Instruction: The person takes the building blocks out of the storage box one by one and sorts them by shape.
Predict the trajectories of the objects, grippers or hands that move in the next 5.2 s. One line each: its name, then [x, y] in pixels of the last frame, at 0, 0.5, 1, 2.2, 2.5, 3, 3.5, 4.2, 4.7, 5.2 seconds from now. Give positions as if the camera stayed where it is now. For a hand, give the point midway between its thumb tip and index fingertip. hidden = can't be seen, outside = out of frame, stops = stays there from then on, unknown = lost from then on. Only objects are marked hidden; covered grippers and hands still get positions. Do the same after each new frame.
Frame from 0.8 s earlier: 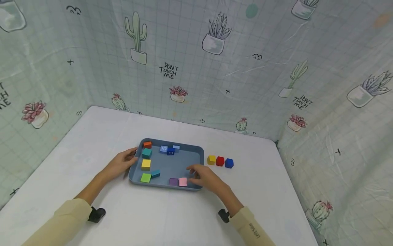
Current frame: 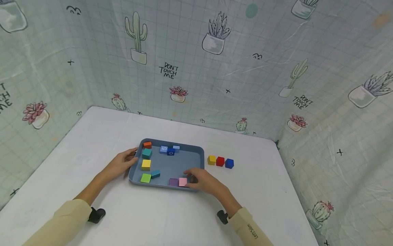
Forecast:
pink cube block: [183, 182] [183, 182] [183, 182] [183, 181] [183, 181] [183, 180] [184, 179] [187, 176] [188, 175] [192, 173]
right hand: [183, 181] [183, 182] [183, 182] [183, 183] [183, 182] [183, 182] [184, 180] [187, 178] [189, 177] [191, 175]

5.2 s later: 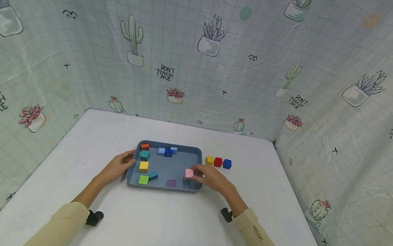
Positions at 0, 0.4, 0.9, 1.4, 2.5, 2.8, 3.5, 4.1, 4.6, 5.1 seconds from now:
pink cube block: [189, 174] [193, 170] [197, 168] [200, 168] [208, 170] [210, 171] [217, 175] [223, 177] stops
right hand: [189, 176] [194, 172] [197, 170] [200, 170] [207, 172] [211, 174] [217, 177] [224, 178] stops

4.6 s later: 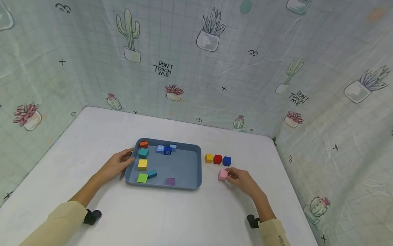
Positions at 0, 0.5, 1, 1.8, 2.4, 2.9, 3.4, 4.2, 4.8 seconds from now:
pink cube block: [223, 175] [221, 176] [222, 175] [224, 176] [226, 173] [234, 167] [236, 165] [235, 163] [234, 162]
right hand: [224, 177] [222, 178] [223, 178] [225, 178] [228, 175] [235, 168] [237, 166] [236, 163] [239, 160]

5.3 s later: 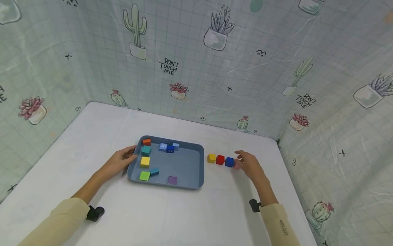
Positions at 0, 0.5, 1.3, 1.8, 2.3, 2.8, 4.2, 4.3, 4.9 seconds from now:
right hand: [234, 158] [222, 158] [210, 159] [203, 161] [192, 165] [185, 166] [171, 162] [169, 163] [162, 162]

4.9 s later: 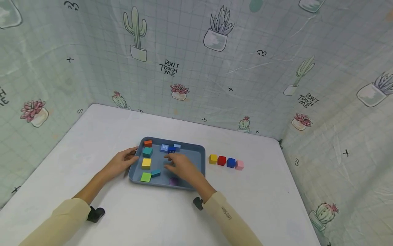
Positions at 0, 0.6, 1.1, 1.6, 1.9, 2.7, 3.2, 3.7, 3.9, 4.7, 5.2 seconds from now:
light yellow cube block: [146, 163] [146, 163] [146, 163] [146, 163] [146, 163] [145, 163] [144, 164] [145, 165] [145, 165] [150, 164] [154, 164]
right hand: [162, 164] [157, 162] [154, 162] [151, 161] [149, 161] [143, 164] [140, 166] [144, 166] [144, 165] [149, 164] [154, 164]

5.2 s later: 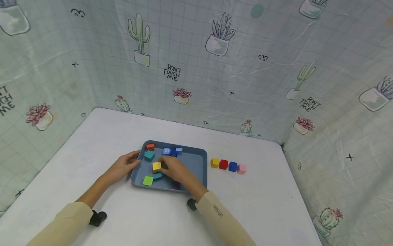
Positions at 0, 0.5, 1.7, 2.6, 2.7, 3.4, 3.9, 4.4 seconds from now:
light yellow cube block: [157, 167] [161, 167] [172, 165] [182, 161] [183, 161] [191, 160] [198, 159] [204, 161]
right hand: [156, 167] [161, 167] [172, 166] [183, 162] [183, 161] [191, 160] [198, 160] [204, 161]

